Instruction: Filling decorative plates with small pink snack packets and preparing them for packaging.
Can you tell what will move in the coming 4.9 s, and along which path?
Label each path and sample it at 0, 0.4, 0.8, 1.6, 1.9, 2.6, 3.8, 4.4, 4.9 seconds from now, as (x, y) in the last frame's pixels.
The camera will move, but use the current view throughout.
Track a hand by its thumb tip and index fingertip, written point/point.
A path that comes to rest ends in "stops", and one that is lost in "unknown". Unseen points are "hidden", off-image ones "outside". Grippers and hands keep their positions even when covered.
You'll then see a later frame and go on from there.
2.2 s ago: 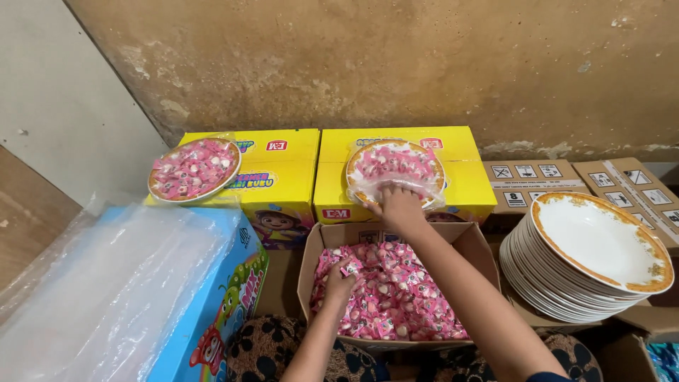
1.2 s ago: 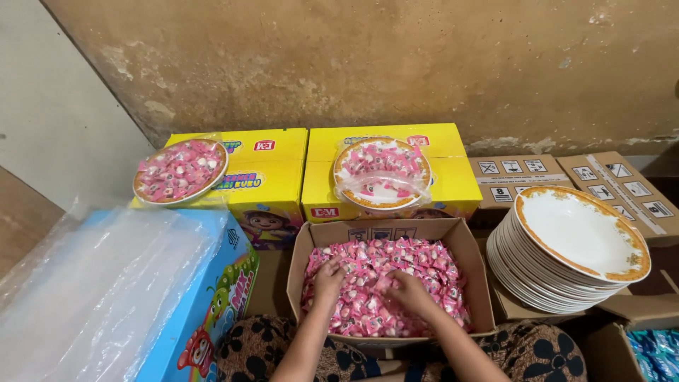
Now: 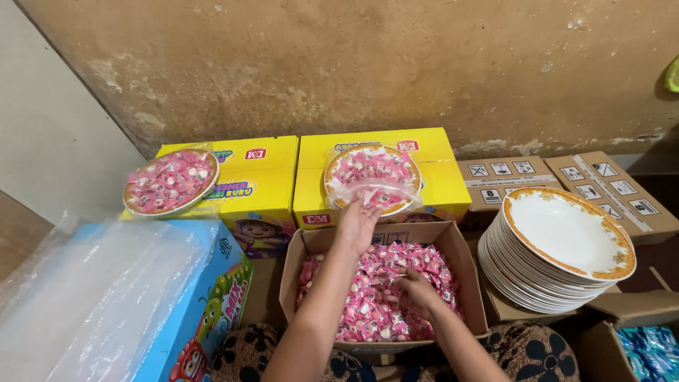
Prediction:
handful of pink snack packets: (401, 281) (404, 272) (403, 274) (391, 225) (375, 200) hidden hidden hidden hidden
handful of pink snack packets: hidden hidden hidden (339, 275) (340, 277) (339, 274) (354, 203) hidden hidden
left hand: (364, 199)/(362, 192) (357, 219)/(354, 204) (356, 312)/(360, 280) (345, 273)/(343, 276) (345, 275)/(344, 274) (345, 272)/(343, 271) (359, 217)/(365, 203) (351, 307)/(359, 280) (350, 285)/(354, 285)
right hand: (396, 283)/(391, 271) (397, 272)/(396, 269) (402, 275)/(398, 262) (379, 233)/(384, 220) (358, 221)/(362, 204) (378, 261)/(374, 253) (387, 296)/(381, 286) (389, 296)/(382, 286) (398, 277)/(395, 274)

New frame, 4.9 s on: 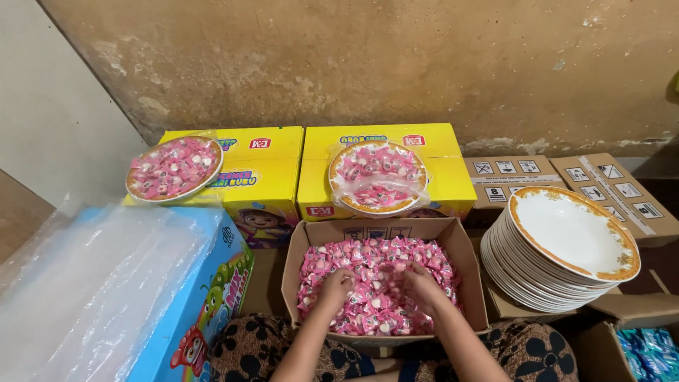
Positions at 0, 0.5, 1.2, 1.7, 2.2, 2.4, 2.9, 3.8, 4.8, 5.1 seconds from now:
handful of pink snack packets: (404, 270) (398, 225) (377, 195) (375, 193) hidden hidden hidden hidden hidden hidden
handful of pink snack packets: hidden (356, 291) (353, 283) (348, 278) (346, 274) (348, 273) (367, 213) hidden hidden hidden
left hand: (352, 279)/(356, 279) (357, 300)/(363, 287) (360, 289)/(360, 283) (353, 282)/(353, 274) (350, 281)/(349, 268) (350, 280)/(350, 265) (376, 226)/(379, 213) (368, 301)/(372, 292) (347, 277)/(338, 260) (346, 278)/(337, 263)
right hand: (400, 273)/(398, 269) (395, 235)/(392, 224) (352, 222)/(359, 195) (357, 227)/(361, 205) (381, 309)/(376, 305) (383, 295)/(380, 297) (383, 292)/(379, 283) (393, 277)/(385, 266) (388, 293)/(385, 304) (390, 308)/(387, 313)

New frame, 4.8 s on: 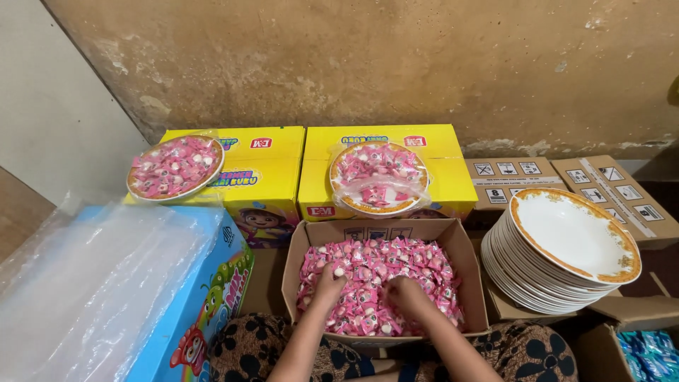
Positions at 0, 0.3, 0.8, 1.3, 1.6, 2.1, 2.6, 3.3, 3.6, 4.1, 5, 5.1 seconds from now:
handful of pink snack packets: (338, 271) (339, 272) (338, 270) (339, 270) (340, 271) (342, 271) (342, 272) (335, 268) (338, 266) (376, 198) hidden hidden
handful of pink snack packets: hidden hidden (400, 278) (393, 234) (399, 200) (386, 194) (384, 189) hidden hidden hidden hidden hidden
left hand: (346, 276)/(338, 260) (345, 278)/(337, 262) (346, 276)/(338, 260) (350, 277)/(343, 266) (349, 278)/(342, 267) (352, 278)/(345, 267) (351, 279)/(345, 268) (338, 269)/(336, 262) (342, 270)/(338, 260) (385, 217)/(393, 206) (362, 291)/(364, 279) (359, 280)/(360, 273)
right hand: (387, 293)/(384, 303) (389, 308)/(386, 312) (394, 287)/(392, 291) (392, 249)/(391, 247) (395, 208)/(390, 202) (381, 220)/(374, 199) (359, 215)/(372, 197) (379, 312)/(369, 304) (387, 289)/(382, 293) (385, 289)/(383, 291) (387, 299)/(378, 291) (388, 294)/(379, 288)

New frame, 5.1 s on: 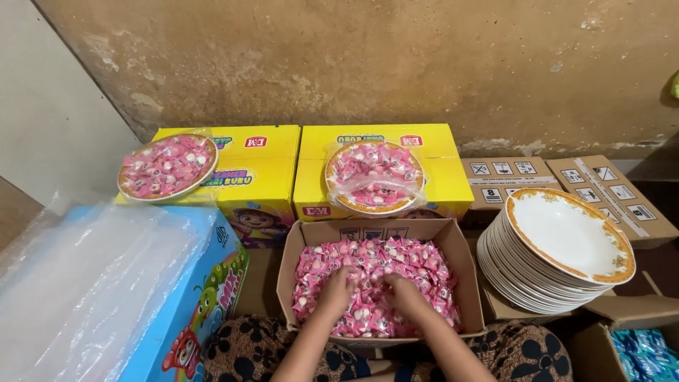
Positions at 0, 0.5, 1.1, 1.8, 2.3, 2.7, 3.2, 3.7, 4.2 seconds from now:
handful of pink snack packets: hidden (388, 280) (378, 196) hidden hidden hidden hidden hidden hidden
handful of pink snack packets: hidden (338, 270) (337, 272) (342, 272) (338, 270) (349, 263) (366, 197) hidden hidden
left hand: (355, 281)/(356, 274) (345, 271)/(345, 264) (335, 287)/(338, 262) (345, 282)/(341, 263) (339, 273)/(336, 262) (354, 272)/(353, 257) (378, 213)/(381, 199) (365, 274)/(366, 252) (353, 286)/(358, 280)
right hand: (383, 295)/(375, 289) (385, 284)/(380, 278) (362, 209)/(364, 203) (377, 270)/(379, 263) (384, 304)/(374, 303) (381, 310)/(374, 307) (381, 312)/(372, 303) (381, 315)/(368, 307) (382, 303)/(365, 296)

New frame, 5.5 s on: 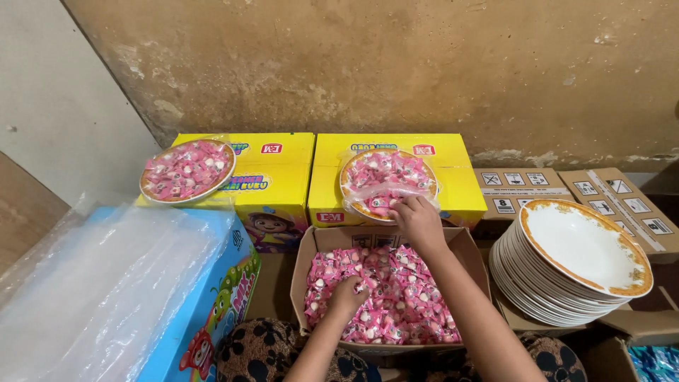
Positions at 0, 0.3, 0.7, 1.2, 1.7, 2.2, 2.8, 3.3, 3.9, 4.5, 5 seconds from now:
handful of pink snack packets: (365, 285) (363, 283) (355, 277) (352, 276) (360, 264) (388, 204) (385, 199) hidden hidden hidden hidden
handful of pink snack packets: hidden hidden hidden hidden hidden hidden hidden hidden (402, 283) (396, 200) (385, 200)
left hand: (368, 290)/(364, 279) (371, 288)/(366, 277) (363, 279)/(353, 269) (358, 287)/(355, 265) (364, 271)/(361, 257) (398, 219)/(402, 206) (410, 222)/(401, 201) (386, 284)/(383, 266) (371, 288)/(361, 275) (363, 283)/(365, 283) (366, 284)/(365, 283)
right hand: (390, 213)/(395, 205) (378, 219)/(394, 200) (395, 268)/(395, 259) (389, 314)/(382, 308) (402, 297)/(394, 293) (396, 296)/(397, 296) (394, 295)/(397, 296) (400, 295)/(394, 290) (396, 291)/(394, 287) (390, 210)/(390, 203) (368, 228)/(371, 202)

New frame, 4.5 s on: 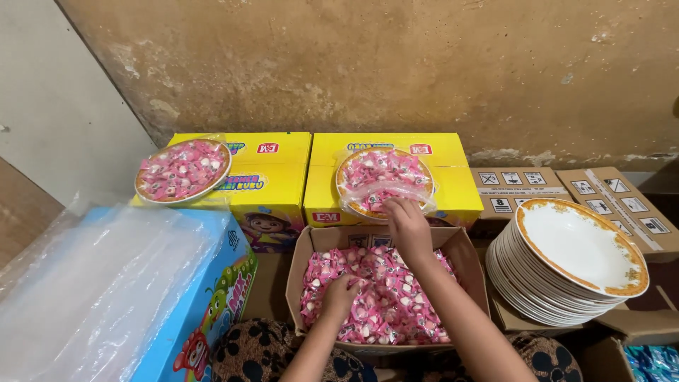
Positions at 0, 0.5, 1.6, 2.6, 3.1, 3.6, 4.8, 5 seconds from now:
handful of pink snack packets: (355, 282) (358, 282) (354, 278) (380, 199) hidden hidden hidden hidden
handful of pink snack packets: hidden hidden hidden hidden hidden (402, 286) (398, 201) (396, 201)
left hand: (358, 283)/(361, 283) (361, 285)/(360, 283) (358, 280)/(359, 275) (384, 211)/(381, 191) (380, 298)/(375, 272) (359, 289)/(357, 268) (349, 275)/(354, 266) (348, 275)/(354, 265)
right hand: (385, 210)/(384, 203) (363, 228)/(366, 202) (397, 315)/(388, 309) (402, 303)/(398, 299) (396, 300)/(390, 294) (396, 294)/(395, 292) (376, 228)/(383, 203) (383, 237)/(387, 217)

